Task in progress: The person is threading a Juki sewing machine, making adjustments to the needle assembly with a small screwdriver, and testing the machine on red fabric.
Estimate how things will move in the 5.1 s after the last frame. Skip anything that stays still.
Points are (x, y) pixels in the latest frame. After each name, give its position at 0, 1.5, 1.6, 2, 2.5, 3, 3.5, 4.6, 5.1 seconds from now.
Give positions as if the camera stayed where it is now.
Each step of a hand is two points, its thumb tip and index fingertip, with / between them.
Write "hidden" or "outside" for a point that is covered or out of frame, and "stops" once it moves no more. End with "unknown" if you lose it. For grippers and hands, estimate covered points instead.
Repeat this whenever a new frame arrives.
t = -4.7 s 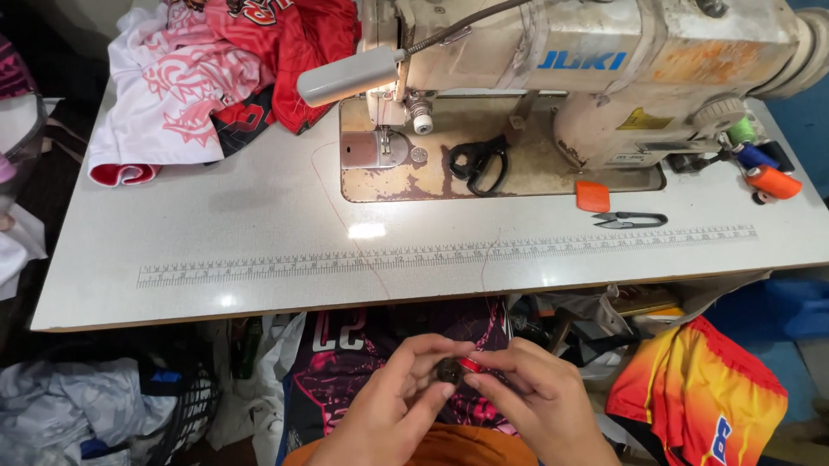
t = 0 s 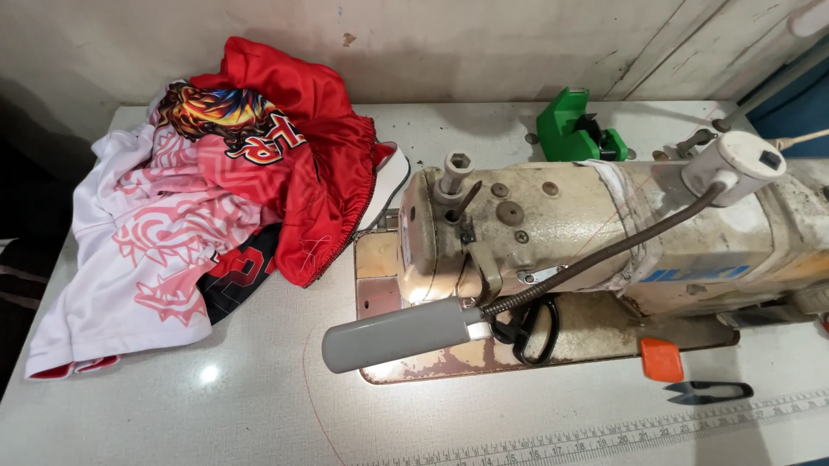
black thread snips: (710, 391) (710, 391) (710, 391) (710, 391) (710, 391) (700, 379) outside (609, 382) (612, 387)

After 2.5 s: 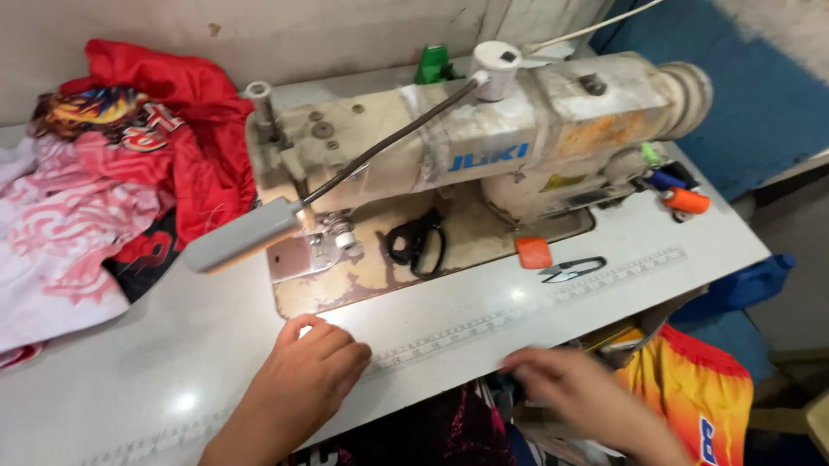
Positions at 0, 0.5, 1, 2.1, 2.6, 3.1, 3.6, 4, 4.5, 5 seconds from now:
black thread snips: (574, 269) (573, 267) (416, 379) (489, 280) stops
left hand: (365, 358)/(356, 367) (333, 368)/(326, 383) (338, 380)/(335, 389) (216, 230)/(223, 233) (287, 253)/(297, 243) (282, 239)/(297, 251) (282, 238)/(291, 254) (287, 238)/(301, 249) stops
right hand: (519, 369)/(499, 366) (594, 277)/(588, 259) (412, 392)/(411, 360) (470, 286)/(467, 264) (340, 246)/(358, 235) (328, 250)/(354, 236) (334, 247)/(351, 238) (340, 244)/(343, 238) (334, 241)/(337, 232) (330, 239)/(329, 233)

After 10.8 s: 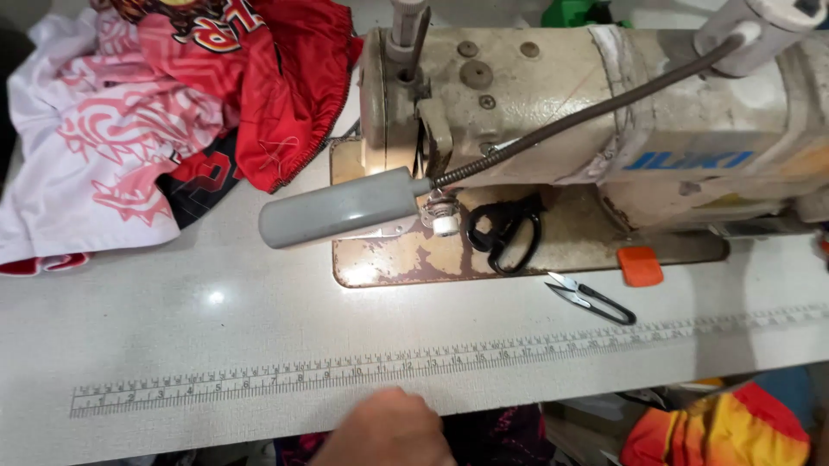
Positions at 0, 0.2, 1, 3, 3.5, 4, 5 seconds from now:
red and white printed shorts: (175, 116) (175, 116) (175, 116) (279, 382) outside outside hidden
red and black jersey: (201, 181) (201, 181) (201, 181) (201, 181) (201, 181) (78, 275) outside
left hand: (430, 451)/(425, 457) outside (366, 276)/(364, 257) outside/(275, 464) (188, 241)/(165, 177) outside unknown

